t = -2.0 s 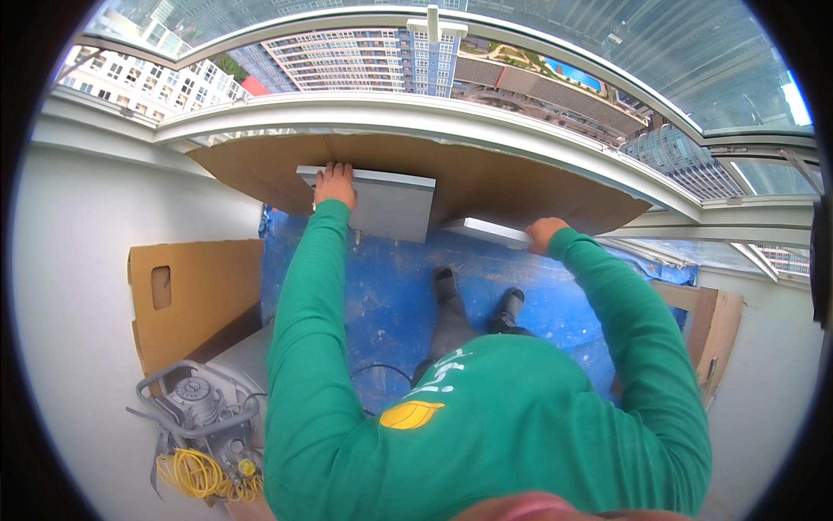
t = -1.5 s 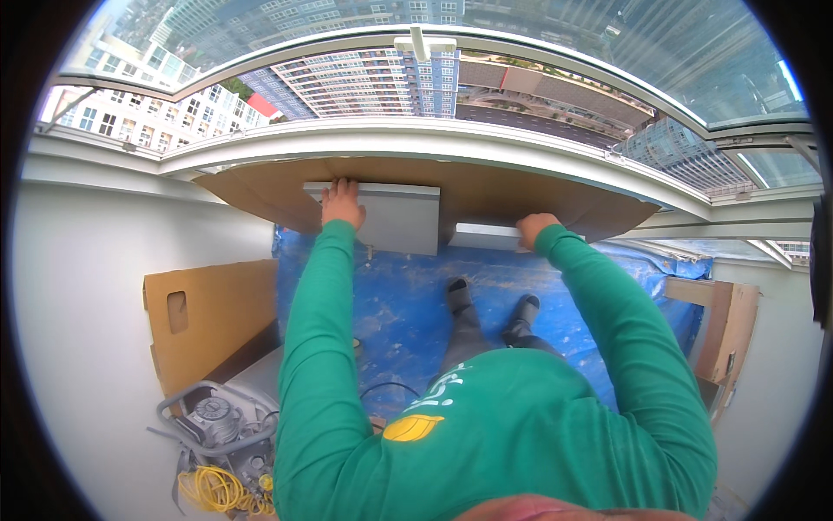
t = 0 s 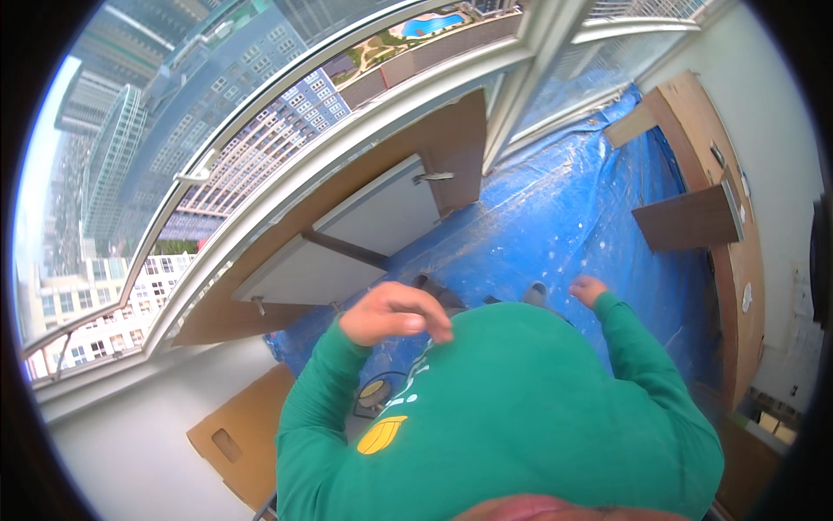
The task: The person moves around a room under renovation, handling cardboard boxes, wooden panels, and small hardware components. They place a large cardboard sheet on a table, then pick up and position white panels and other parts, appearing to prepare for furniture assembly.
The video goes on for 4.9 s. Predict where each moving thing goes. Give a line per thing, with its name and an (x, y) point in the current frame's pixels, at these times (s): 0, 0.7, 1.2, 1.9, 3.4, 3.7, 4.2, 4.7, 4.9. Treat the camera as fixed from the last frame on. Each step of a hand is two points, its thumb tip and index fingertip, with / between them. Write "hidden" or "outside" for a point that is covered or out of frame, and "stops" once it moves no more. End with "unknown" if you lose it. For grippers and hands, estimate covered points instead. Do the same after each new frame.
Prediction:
dark wood-grain cabinet door: (687, 220) (687, 220) (687, 220) (684, 219) (622, 226) (549, 244) (417, 272) (365, 293) (359, 294)
right hand: (569, 291)/(571, 288) (620, 356)/(622, 357) (641, 342)/(639, 346) (729, 210)/(735, 201) (666, 215)/(660, 207) (589, 237)/(578, 231) (418, 266)/(410, 263) (351, 288)/(348, 285) (341, 286)/(338, 283)

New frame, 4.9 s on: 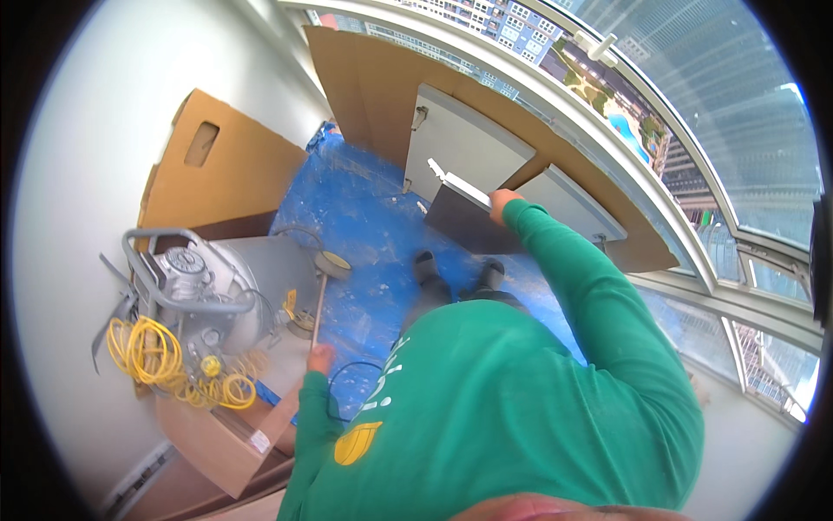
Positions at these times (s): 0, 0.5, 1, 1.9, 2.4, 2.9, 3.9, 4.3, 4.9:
dark wood-grain cabinet door: (469, 219) (477, 200) (485, 195) (488, 204) stops
left hand: (330, 347)/(332, 346) (322, 354)/(325, 350) (319, 339)/(323, 338) (451, 233)/(443, 238) (501, 372)/(507, 357) (551, 289)/(550, 287) (653, 396)/(653, 390) (661, 432)/(662, 426) (647, 471)/(651, 467)
right hand: (498, 210)/(492, 203) (505, 183)/(505, 175) (512, 183)/(518, 170) (547, 380)/(551, 377) (502, 458)/(500, 458) (521, 455)/(519, 451) (548, 486)/(547, 483) (550, 483)/(548, 481) (582, 500)/(576, 498)

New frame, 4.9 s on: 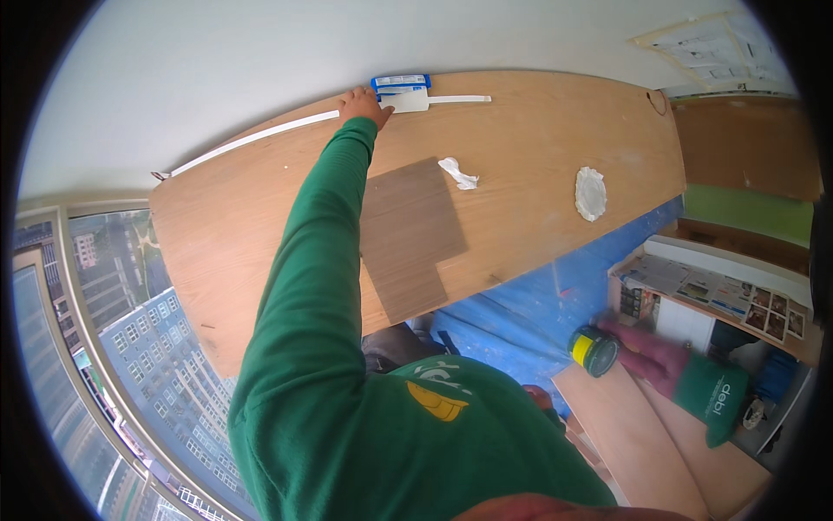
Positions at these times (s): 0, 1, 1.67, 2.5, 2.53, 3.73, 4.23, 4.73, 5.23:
long white edging strip: (328, 116) (320, 165) (395, 340) (445, 432) (450, 430) (433, 374) (453, 415) (444, 429) (424, 446)
small white laminate piece: (406, 102) (456, 88) (403, 453) (470, 447) (475, 445) (458, 401) (480, 426) (469, 437) (442, 464)
blue and white hardware packet: (401, 82) hidden (391, 91) (468, 131) (464, 139) (494, 406) (509, 424) (499, 434) (463, 469)
notched brown laminate sheet: (410, 234) (410, 234) (410, 234) (410, 234) (410, 234) (410, 234) (391, 231) (452, 246) (444, 432)
crumpled white rag: (458, 173) (458, 173) (458, 173) (458, 173) (458, 173) hidden hidden (473, 413) hidden
left hand: (387, 110)/(370, 97) (416, 117)/(402, 105) (423, 462)/(418, 468) (489, 448)/(487, 453) (492, 447)/(490, 451) (480, 402)/(476, 399) (499, 422)/(500, 420) (490, 431)/(486, 427) (458, 466)/(450, 455)
right hand: (522, 392)/(522, 386) (536, 302)/(537, 296) (405, 101)/(399, 78) (463, 137)/(460, 125) (462, 144)/(458, 133) (438, 240)/(431, 230) (411, 204)/(410, 200) (472, 229)/(461, 220) (463, 408)/(445, 399)

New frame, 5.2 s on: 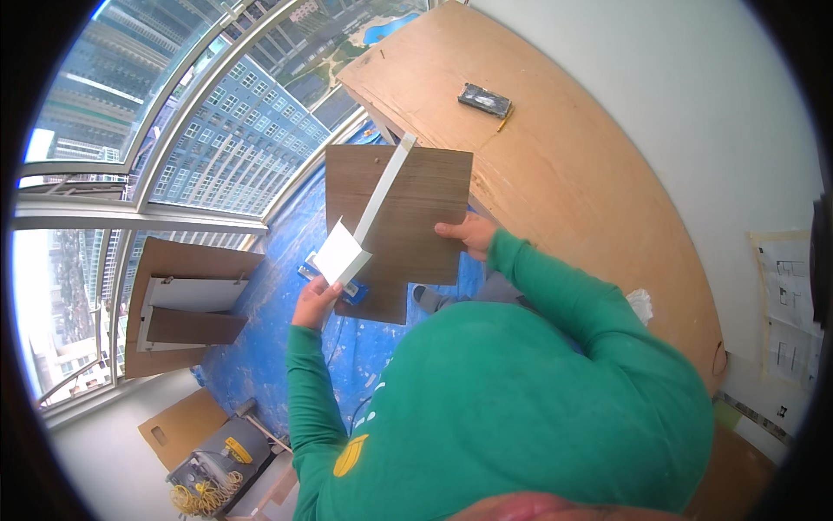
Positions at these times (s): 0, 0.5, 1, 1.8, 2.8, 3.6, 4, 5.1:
long white edging strip: (370, 212) (298, 241) (279, 317) (294, 366) (247, 426) (190, 466) (168, 448) (144, 386)
small white laminate piece: (341, 255) (297, 296) (305, 371) (344, 397) (296, 412) (232, 448) (198, 433) (163, 378)
blue and white hardware packet: (341, 283) (303, 324) (322, 388) (348, 419) (300, 443) (231, 462) (189, 450) (155, 389)
notched brown laminate sheet: (397, 224) (324, 275) (317, 342) (336, 369) (283, 410) (200, 436) (177, 420) (163, 378)
dark rectangular sanding block: (484, 100) (484, 100) (484, 100) (476, 97) hidden (181, 302) (169, 320) (162, 346)
left hand: (338, 285)/(344, 279) (309, 319)/(313, 328) (322, 378)/(331, 390) (358, 400)/(367, 408) (313, 415)/(317, 418) (229, 440)/(237, 444) (195, 431)/(198, 433) (169, 382)/(169, 382)
right hand: (439, 225)/(430, 218) (501, 133)/(506, 137) (519, 130)/(521, 133) (492, 111)/(501, 90) (293, 254)/(296, 237) (204, 287)/(206, 273) (199, 293)/(203, 277) (197, 337)/(203, 324)

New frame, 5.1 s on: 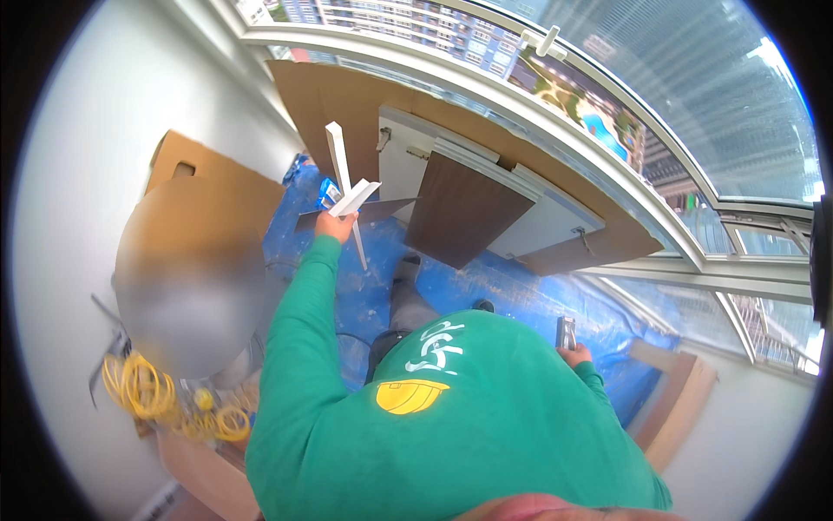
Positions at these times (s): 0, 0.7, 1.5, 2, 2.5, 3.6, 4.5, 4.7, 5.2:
long white edging strip: (346, 186) (364, 159) (362, 151) stops
small white laminate piece: (355, 198) (374, 184) (374, 187) (342, 257) hidden hidden hidden hidden hidden
blue and white hardware packet: (329, 194) (357, 173) (349, 161) (344, 189) (346, 211) stops
notched brown laminate sheet: (368, 211) (362, 184) (334, 153) (343, 156) (343, 156) (343, 156) (343, 156) (343, 156) hidden
dark rectangular sanding block: (566, 333) (543, 349) (539, 316) (531, 306) (487, 211) (480, 141) stops
yellow pencil: hidden hidden (547, 325) (540, 315) (491, 223) (538, 309) (491, 233) (484, 187) (480, 176)
left hand: (354, 213)/(346, 208) (366, 188)/(363, 181) (359, 171)/(356, 170) (345, 192)/(347, 187) (403, 199)/(405, 195) (457, 140)/(449, 125) (482, 213)/(484, 218) (471, 180)/(472, 183) (468, 171)/(472, 173)
right hand: (555, 353)/(569, 351) (526, 366)/(546, 362) (521, 335)/(554, 323) (514, 325)/(546, 314) (489, 237)/(513, 204) (526, 316)/(526, 321) (495, 260)/(499, 259) (509, 308)/(517, 306) (481, 405)/(484, 408)

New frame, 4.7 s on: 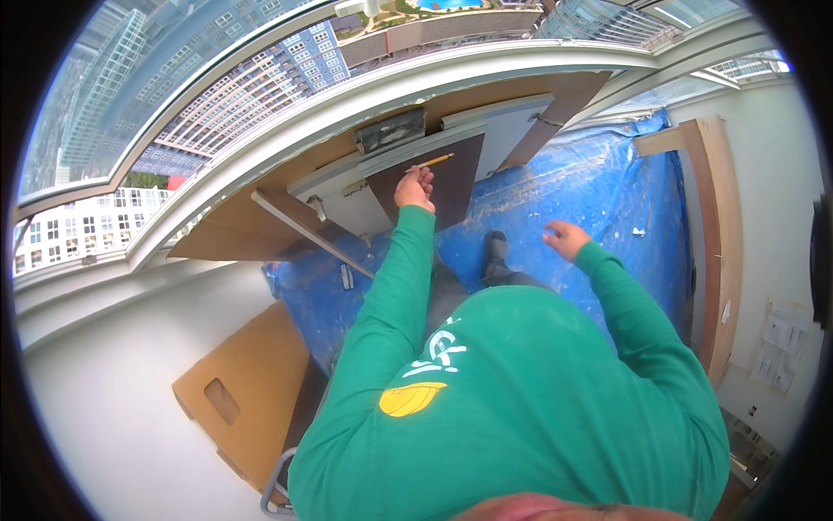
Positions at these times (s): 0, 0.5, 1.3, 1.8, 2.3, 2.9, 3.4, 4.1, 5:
yellow pencil: (432, 162) (417, 153) hidden hidden hidden hidden hidden hidden hidden
silver foil plate: (726, 313) (726, 313) (726, 313) (726, 313) (726, 313) (726, 313) (726, 313) (723, 317) (696, 442)
left hand: (416, 167)/(419, 167) (405, 160)/(409, 157) (513, 233)/(505, 232) (539, 164)/(535, 161) (671, 212)/(667, 209) (692, 244)/(688, 236) (709, 286)/(708, 284) (717, 318)/(718, 312) (694, 438)/(693, 438)
right hand: (545, 240)/(547, 229) (582, 315)/(585, 314) (584, 312)/(565, 316) (656, 313)/(645, 318) (612, 351)/(607, 352) (658, 364)/(657, 363) (662, 376)/(659, 376) (658, 416)/(657, 415) (687, 445)/(689, 445)

